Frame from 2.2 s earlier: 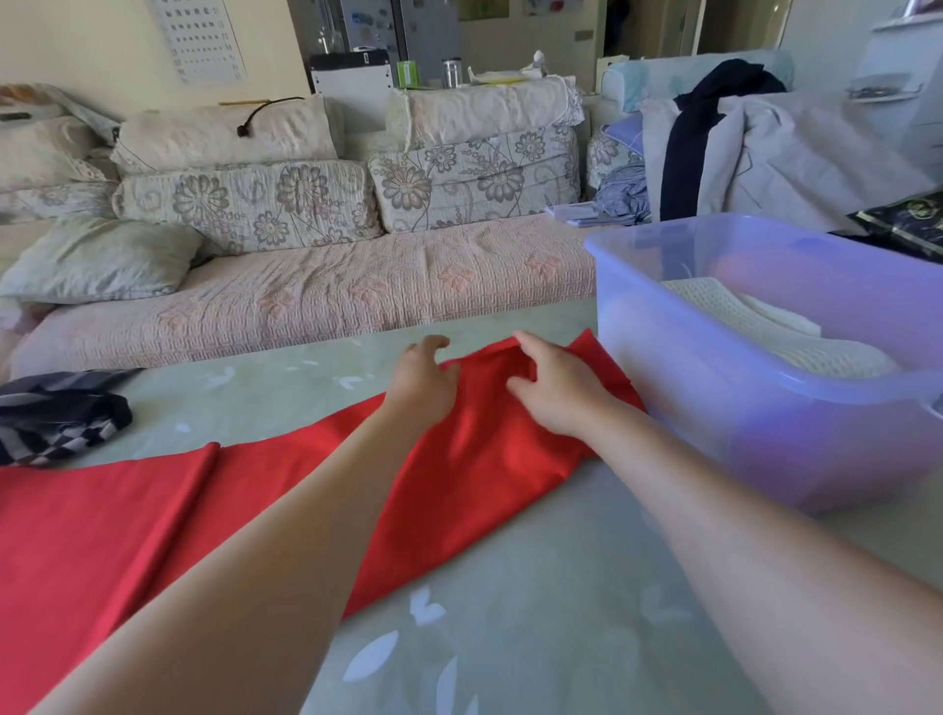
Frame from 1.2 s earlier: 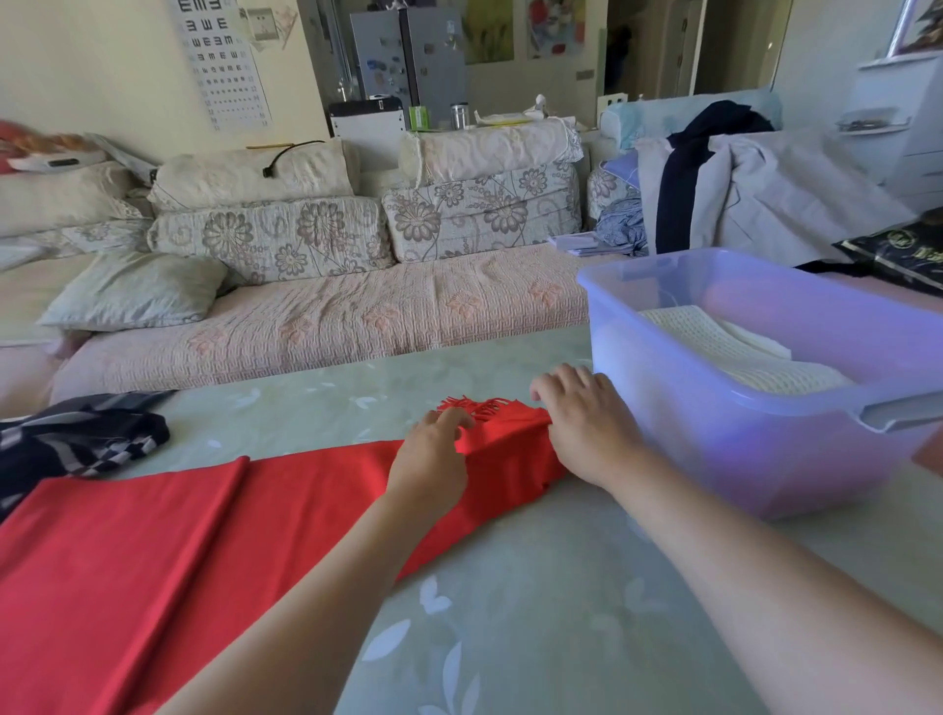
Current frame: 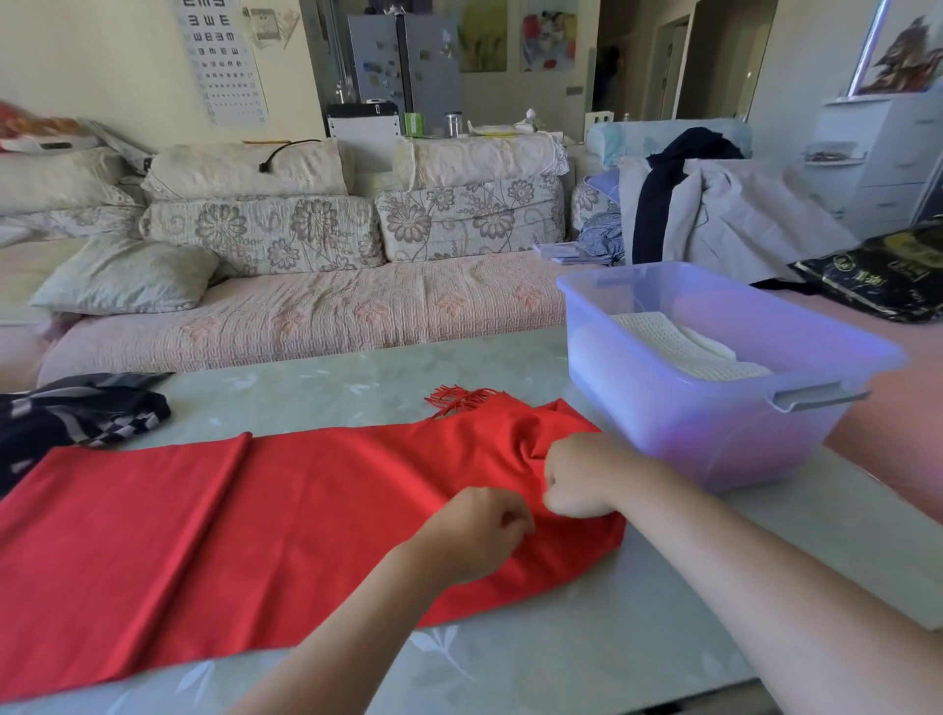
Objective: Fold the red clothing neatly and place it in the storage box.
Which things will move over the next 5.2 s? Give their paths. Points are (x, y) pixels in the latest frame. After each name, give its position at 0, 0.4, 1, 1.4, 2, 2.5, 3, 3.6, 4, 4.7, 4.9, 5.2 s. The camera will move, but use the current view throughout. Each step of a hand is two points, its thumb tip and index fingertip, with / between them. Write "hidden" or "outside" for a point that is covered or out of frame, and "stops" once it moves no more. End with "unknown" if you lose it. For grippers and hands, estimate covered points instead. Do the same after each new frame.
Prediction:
red fringed scarf: (317, 523) (327, 517) (330, 525) (318, 526) (301, 509) (273, 555) (156, 610) (221, 545) (354, 531) (417, 510) stops
left hand: (517, 524)/(532, 530) (492, 482)/(483, 447) (524, 544)/(517, 476) (456, 527)/(454, 496) (335, 568)/(320, 516) (70, 539)/(84, 515) outside outside (183, 430)/(192, 431) (320, 545)/(324, 498) (313, 567)/(316, 504) (307, 580)/(307, 511)
right hand: (558, 486)/(568, 490) (509, 455)/(523, 426) (498, 441)/(505, 408) (472, 479)/(470, 450) (353, 536)/(354, 488) (125, 519)/(126, 488) (28, 495)/outside (123, 425)/(112, 437) (310, 371)/(300, 379) (424, 471)/(439, 447) (422, 504)/(427, 457) (431, 522)/(444, 497)

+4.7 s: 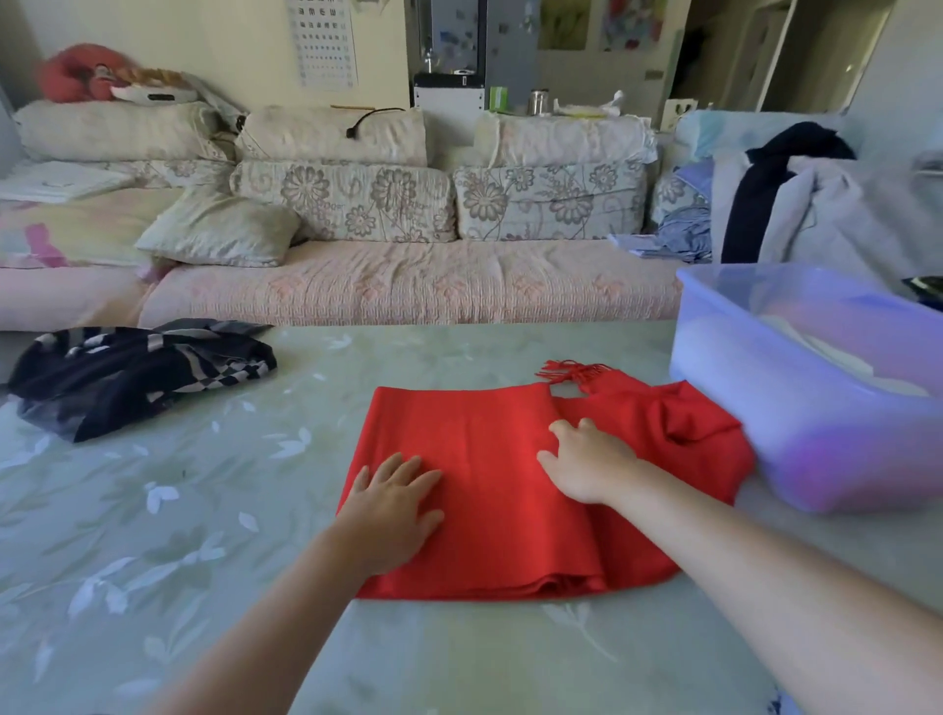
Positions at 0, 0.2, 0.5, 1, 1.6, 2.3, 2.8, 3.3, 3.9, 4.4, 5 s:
red fringed scarf: (523, 486) (522, 483) (527, 484) (518, 485) (408, 480) (313, 480) (289, 488) (339, 472) (381, 436) (396, 455) (392, 459)
left hand: (443, 508)/(442, 463) (452, 528)/(438, 468) (445, 539)/(427, 474) (445, 527)/(440, 474) (298, 493)/(256, 472) (299, 489)/(290, 445) (417, 450)/(431, 417) (525, 450)/(544, 422) (531, 365)/(537, 367) (572, 425)/(582, 416) (536, 437)/(554, 413)
right hand: (544, 450)/(552, 427) (543, 482)/(544, 436) (553, 501)/(560, 478) (531, 484)/(519, 452) (341, 508)/(357, 458) (302, 493)/(316, 449) (556, 437)/(532, 419) (597, 416)/(575, 411) (639, 381)/(643, 384) (607, 433)/(611, 420) (662, 411)/(658, 413)

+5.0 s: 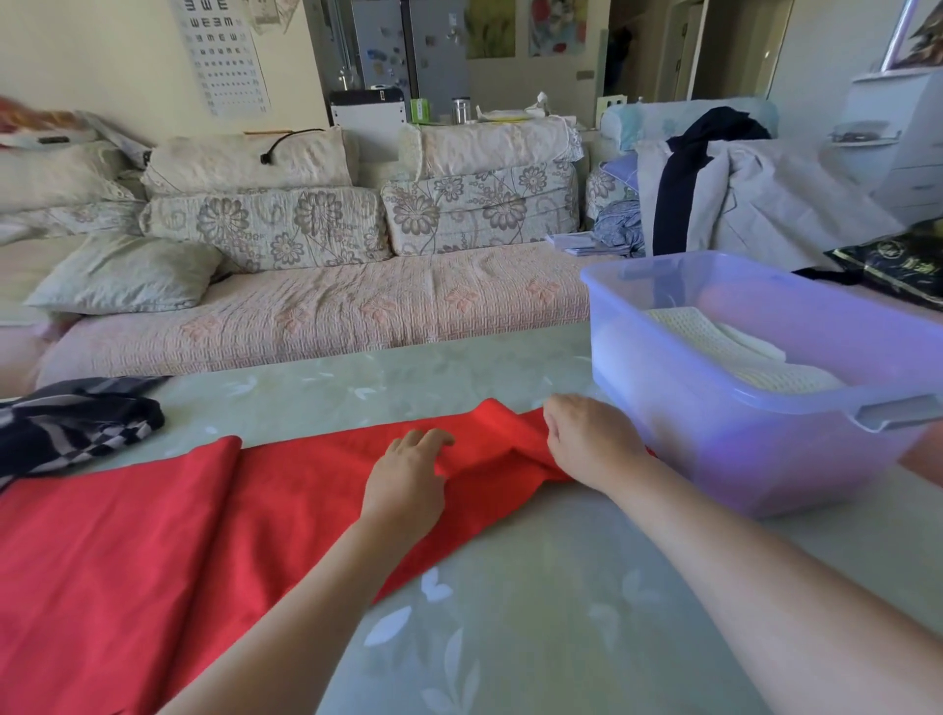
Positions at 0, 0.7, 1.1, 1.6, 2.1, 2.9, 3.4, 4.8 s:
red fringed scarf: (273, 523) (292, 538) (305, 544) (330, 537) (334, 546) (179, 590) (123, 590) (205, 565)
left hand: (433, 476)/(452, 445) (502, 506)/(508, 515) (516, 522)/(542, 526) (558, 514)/(536, 452) (629, 518)/(606, 506) (371, 509)/(370, 510) (256, 548)/(274, 530) (263, 441)/(272, 430)
right hand: (565, 430)/(559, 433) (568, 444)/(595, 458) (596, 497)/(614, 511) (561, 446)/(572, 413) (619, 438)/(581, 418) (430, 433)/(392, 425) (360, 524)/(339, 524) (417, 448)/(406, 424)

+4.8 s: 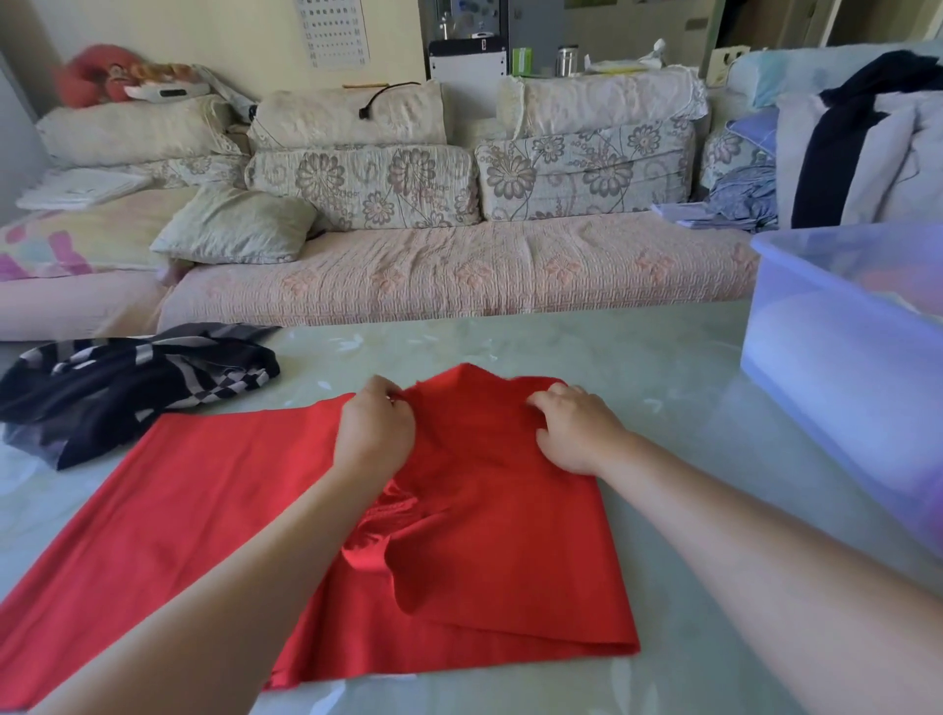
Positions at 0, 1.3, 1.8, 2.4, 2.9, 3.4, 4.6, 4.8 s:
red fringed scarf: (332, 523) (322, 533) (271, 540) (277, 548) (302, 533) (309, 529) (470, 499) (500, 500)
left hand: (391, 403)/(397, 392) (368, 427)/(403, 409) (378, 573)/(411, 561) (341, 650)/(366, 624) (422, 565)/(419, 497) (419, 487)/(405, 437) (703, 436)/(734, 428) (721, 446)/(772, 438)
right hand: (544, 427)/(528, 400) (501, 444)/(498, 409) (480, 616)/(487, 547) (606, 622)/(531, 577) (503, 541)/(497, 473) (530, 494)/(535, 440) (783, 501)/(769, 478) (786, 501)/(785, 478)

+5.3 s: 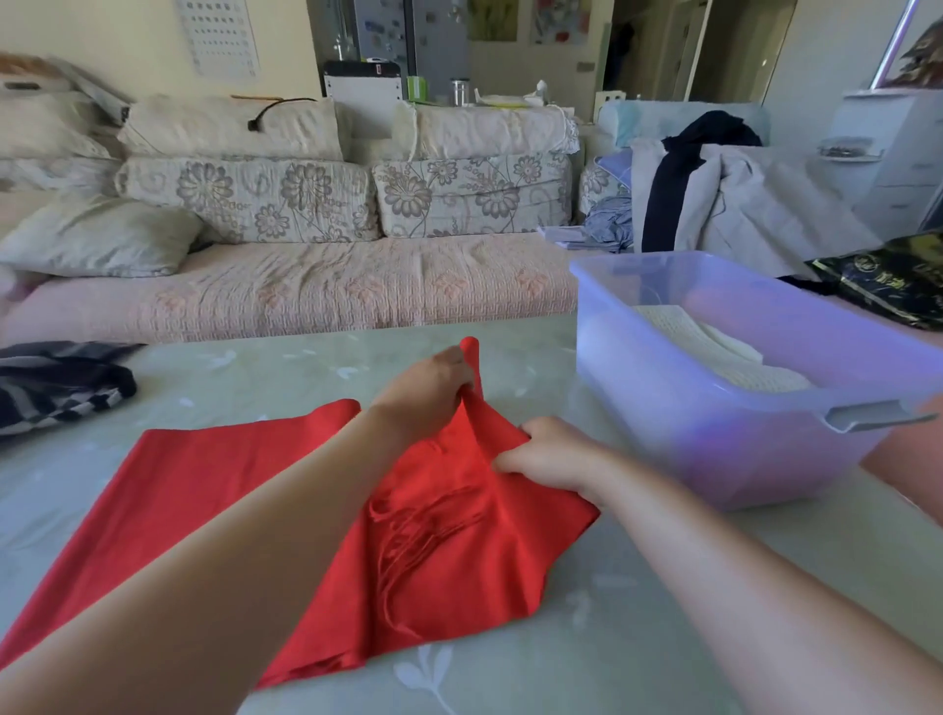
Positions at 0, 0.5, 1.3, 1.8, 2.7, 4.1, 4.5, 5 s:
red fringed scarf: (346, 531) (193, 569) (310, 518) (337, 500) (336, 520) (374, 510) (349, 492) (360, 503)
left hand: (452, 388)/(464, 395) (135, 454)/(173, 452) (210, 566)/(191, 578) (231, 586)/(248, 502) (180, 539)/(214, 541) (306, 442)/(282, 407) (378, 551)/(363, 488) (246, 591)/(324, 531)
right hand: (497, 465)/(503, 464) (169, 535)/(154, 521) (386, 482)/(379, 445) (260, 607)/(303, 522) (444, 492)/(428, 493) (410, 435)/(428, 389) (367, 495)/(363, 454) (362, 539)/(364, 496)

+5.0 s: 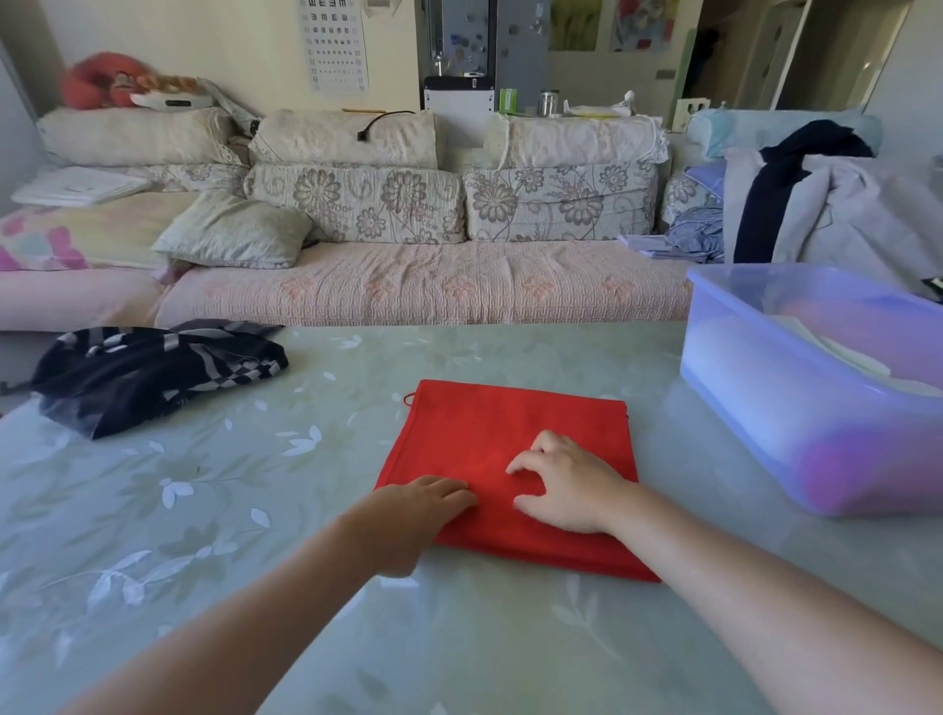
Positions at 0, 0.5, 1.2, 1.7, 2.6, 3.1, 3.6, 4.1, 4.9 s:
left hand: (419, 529)/(479, 489) (394, 501)/(431, 493) (441, 413)/(461, 391) (479, 440)/(476, 404) (492, 534)/(498, 480) (503, 592)/(513, 491) (511, 591)/(513, 500) (474, 445)/(471, 459) (516, 526)/(512, 457)
right hand: (511, 499)/(506, 465) (590, 530)/(550, 509) (595, 429)/(582, 424) (535, 451)/(519, 419) (539, 520)/(513, 491) (604, 542)/(540, 515) (559, 497)/(555, 491) (528, 455)/(533, 445) (533, 460)/(536, 459)

